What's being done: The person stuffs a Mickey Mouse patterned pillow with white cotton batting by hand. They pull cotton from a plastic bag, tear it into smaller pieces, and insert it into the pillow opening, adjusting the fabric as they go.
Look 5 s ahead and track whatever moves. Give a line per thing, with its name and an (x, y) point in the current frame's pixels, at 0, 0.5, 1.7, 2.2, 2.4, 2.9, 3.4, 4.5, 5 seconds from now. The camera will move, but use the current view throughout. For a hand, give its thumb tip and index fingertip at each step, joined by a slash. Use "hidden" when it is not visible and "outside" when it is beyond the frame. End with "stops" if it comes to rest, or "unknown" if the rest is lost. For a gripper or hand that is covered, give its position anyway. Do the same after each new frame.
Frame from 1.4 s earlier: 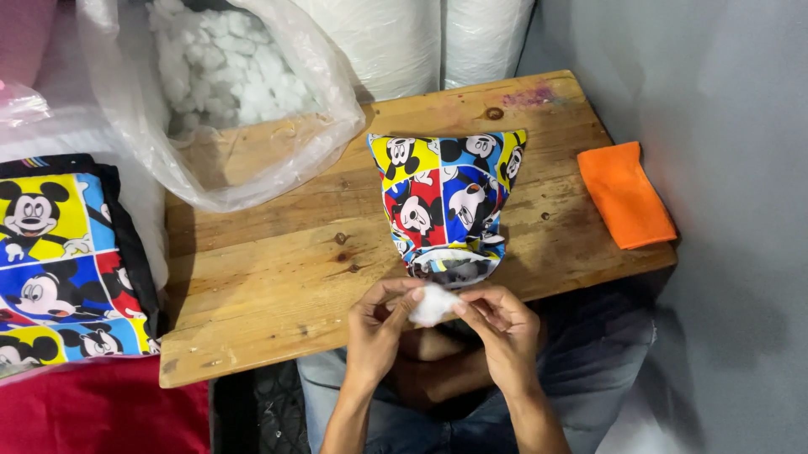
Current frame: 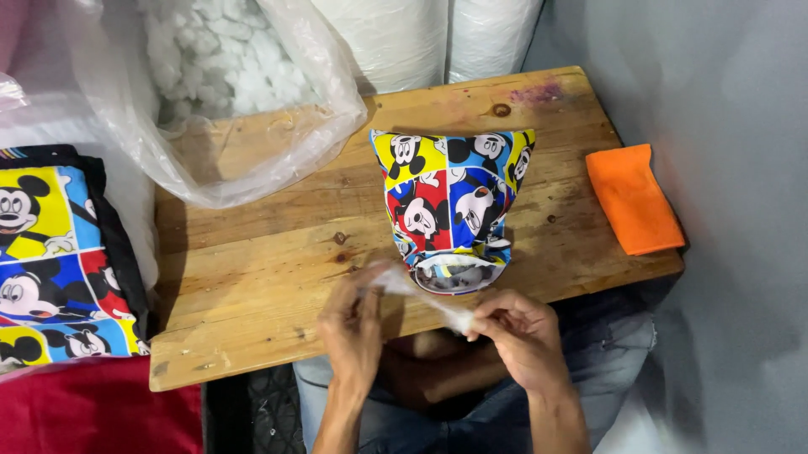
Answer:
white cotton tuft: (410, 291) (394, 293) (441, 310) (433, 305) (437, 316) (444, 309) (440, 304) (396, 293) (429, 305)
left hand: (376, 289)/(385, 269) (392, 301)/(401, 279) (434, 308)/(441, 299) (441, 306)/(443, 288) (436, 308)/(451, 300) (437, 318)/(449, 298) (437, 308)/(441, 302) (397, 292)/(402, 283) (431, 310)/(431, 279)
right hand: (471, 323)/(478, 317) (471, 271)/(471, 270) (466, 304)/(472, 292) (456, 308)/(451, 293) (442, 320)/(447, 285) (460, 304)/(462, 295) (440, 322)/(446, 298) (447, 287)/(438, 279) (466, 320)/(468, 288)

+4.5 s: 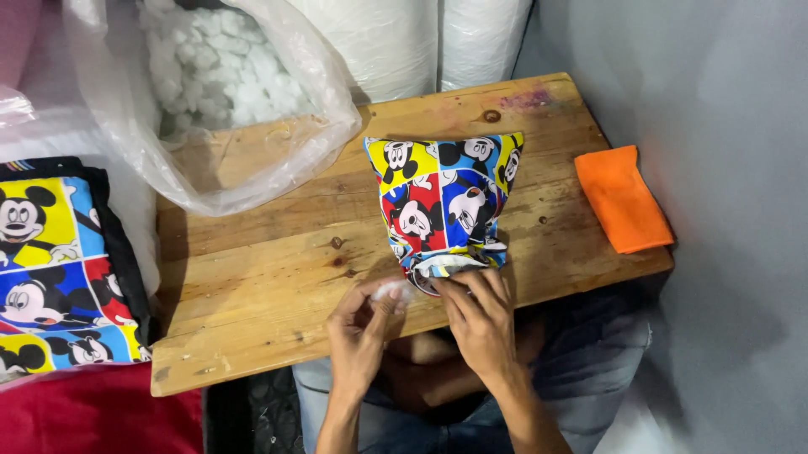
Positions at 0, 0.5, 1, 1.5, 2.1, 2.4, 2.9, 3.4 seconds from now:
white cotton tuft: (393, 293) (424, 303) (450, 306) (439, 315) (431, 310) (440, 304) (454, 306) hidden
left hand: (394, 292)/(398, 283) (427, 308)/(426, 278) (434, 311)/(438, 298) (436, 320)/(444, 299) (417, 300)/(423, 293) (423, 300)/(430, 286) (443, 309)/(440, 296) (416, 280)/(407, 269)
right hand: (442, 286)/(433, 278) (460, 316)/(461, 285) (446, 323)/(454, 290) (453, 316)/(450, 305) (449, 326)/(445, 327) (456, 319)/(462, 306) (459, 314)/(460, 310) (446, 283)/(445, 281)

